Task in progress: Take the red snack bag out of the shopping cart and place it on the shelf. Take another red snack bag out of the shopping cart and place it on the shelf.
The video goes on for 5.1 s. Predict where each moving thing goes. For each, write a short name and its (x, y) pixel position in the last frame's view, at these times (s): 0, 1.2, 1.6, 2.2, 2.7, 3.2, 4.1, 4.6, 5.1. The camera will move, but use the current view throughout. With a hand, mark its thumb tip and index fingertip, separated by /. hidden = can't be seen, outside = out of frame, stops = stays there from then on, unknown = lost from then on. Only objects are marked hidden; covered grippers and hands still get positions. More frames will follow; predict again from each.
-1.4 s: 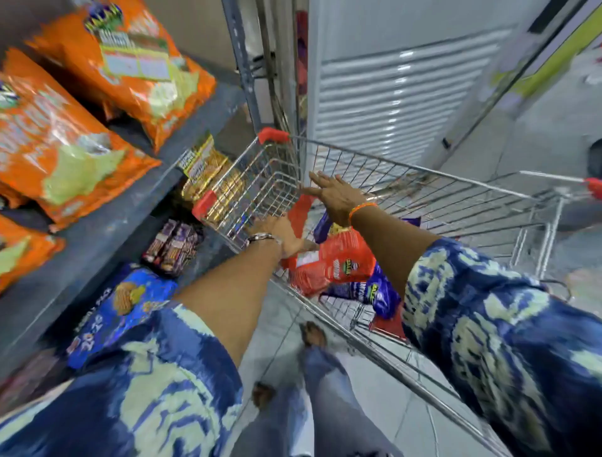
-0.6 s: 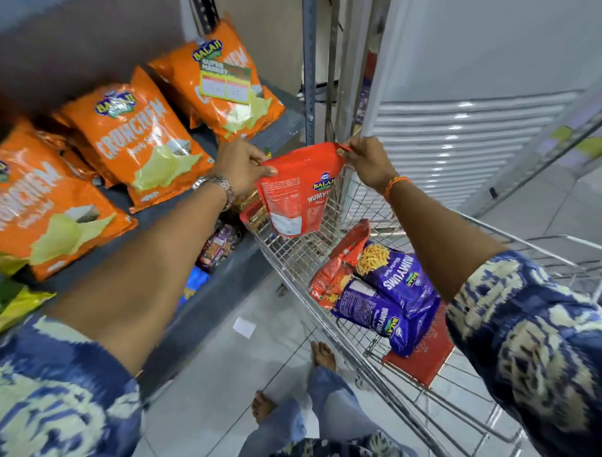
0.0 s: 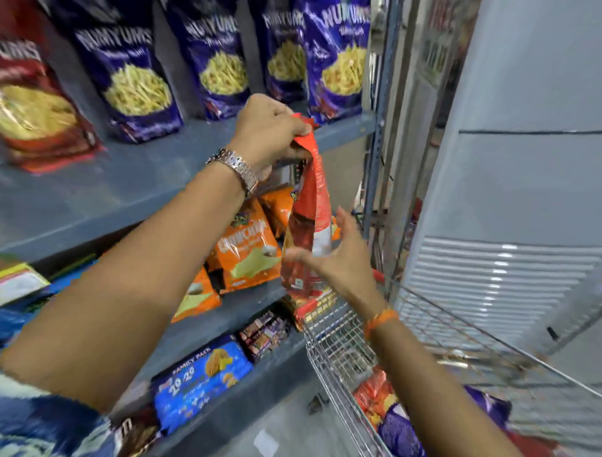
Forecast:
red Numyums snack bag: (309, 217) outside outside outside stops
red Numyums snack bag: (373, 396) (373, 396) (373, 396) (373, 396) (373, 396) (373, 396) (385, 357) (378, 315) (315, 205)
left hand: (304, 135)/(299, 139) outside outside outside (197, 206)/(182, 174) (373, 357)/(368, 331) (385, 397)/(368, 380) (360, 364)/(351, 345) (300, 276)/(300, 241)
right hand: (286, 252)/(318, 206) (22, 155)/(10, 114) (36, 162)/(23, 126) (86, 147)/(83, 103) (311, 191)/(309, 156) (436, 356)/(435, 342) (421, 362)/(420, 357) (417, 287)/(410, 294) (356, 142)/(359, 134)

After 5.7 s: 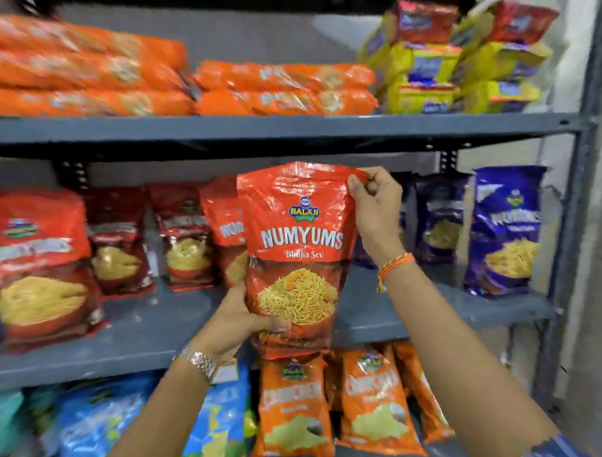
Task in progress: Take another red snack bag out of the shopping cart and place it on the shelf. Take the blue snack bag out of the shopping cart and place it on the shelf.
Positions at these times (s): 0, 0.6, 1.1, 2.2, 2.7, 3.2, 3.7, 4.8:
red Numyums snack bag: (299, 256) (144, 256) (145, 253) hidden hidden hidden hidden (175, 245)
blue Numyums snack bag: outside outside outside outside outside outside outside (400, 240)
left hand: (279, 332)/(270, 287) (145, 313)/(130, 285) (147, 308)/(129, 283) outside outside outside outside (406, 311)/(374, 285)
right hand: (345, 181)/(345, 181) (185, 182)/(189, 179) (181, 182)/(189, 172) outside outside outside outside (395, 162)/(401, 174)

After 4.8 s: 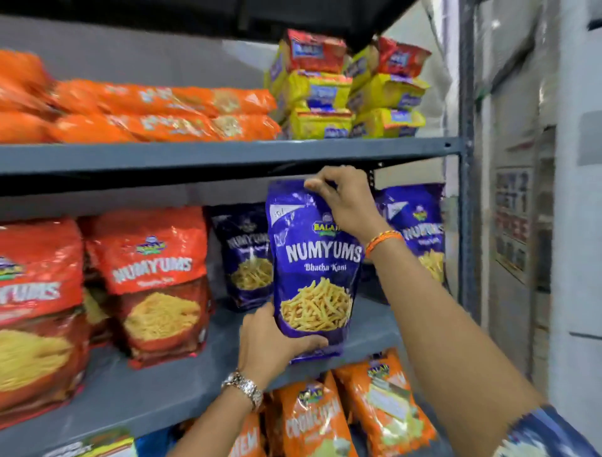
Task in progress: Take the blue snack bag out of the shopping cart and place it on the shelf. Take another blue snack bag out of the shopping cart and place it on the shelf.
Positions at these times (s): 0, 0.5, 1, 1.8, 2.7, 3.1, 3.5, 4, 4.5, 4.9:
blue Numyums snack bag: (315, 267) (254, 269) (255, 268) (248, 269) stops
blue Numyums snack bag: hidden hidden hidden hidden outside outside outside outside (465, 442) (386, 289)
left hand: (327, 343)/(296, 316) (269, 322)/(245, 302) (272, 322)/(246, 304) outside/(408, 420) outside outside outside outside outside (383, 372)/(358, 321)
right hand: (303, 186)/(312, 198) (231, 197)/(239, 206) (238, 199)/(245, 195) (536, 421)/(523, 398) outside outside outside outside (533, 377)/(527, 378) (450, 209)/(447, 213)

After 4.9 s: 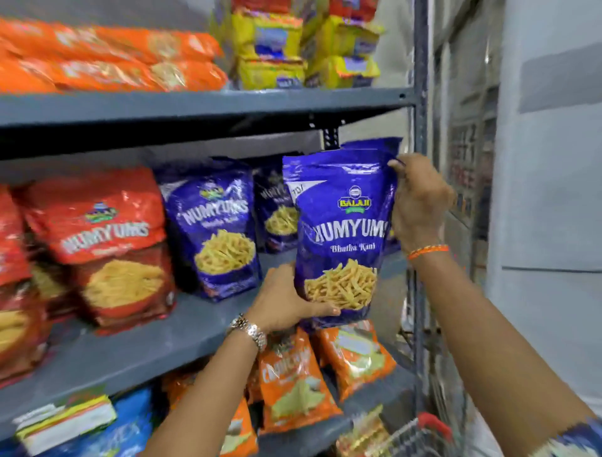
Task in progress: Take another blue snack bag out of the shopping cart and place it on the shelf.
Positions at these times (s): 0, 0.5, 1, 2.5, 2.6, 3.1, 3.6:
red Numyums snack bag: (108, 247) (108, 247) (108, 247) (108, 247) (108, 247) (108, 247) (89, 255)
red Numyums snack bag: (16, 283) (16, 283) (16, 283) (16, 283) (16, 283) (16, 283) outside
blue Numyums snack bag: (342, 237) (297, 214) (295, 213) (304, 211) (306, 209) (298, 210) (298, 210)
left hand: (340, 311)/(320, 271) (307, 262)/(280, 227) (241, 259)/(208, 240) (234, 300)/(199, 269) (218, 301)/(176, 267) (38, 336)/outside (9, 370)/outside
right hand: (399, 156)/(398, 162) (324, 147)/(344, 140) (276, 266)/(326, 220) (290, 259)/(338, 217) (291, 253)/(345, 217) (88, 325)/(163, 259) (68, 334)/(146, 251)

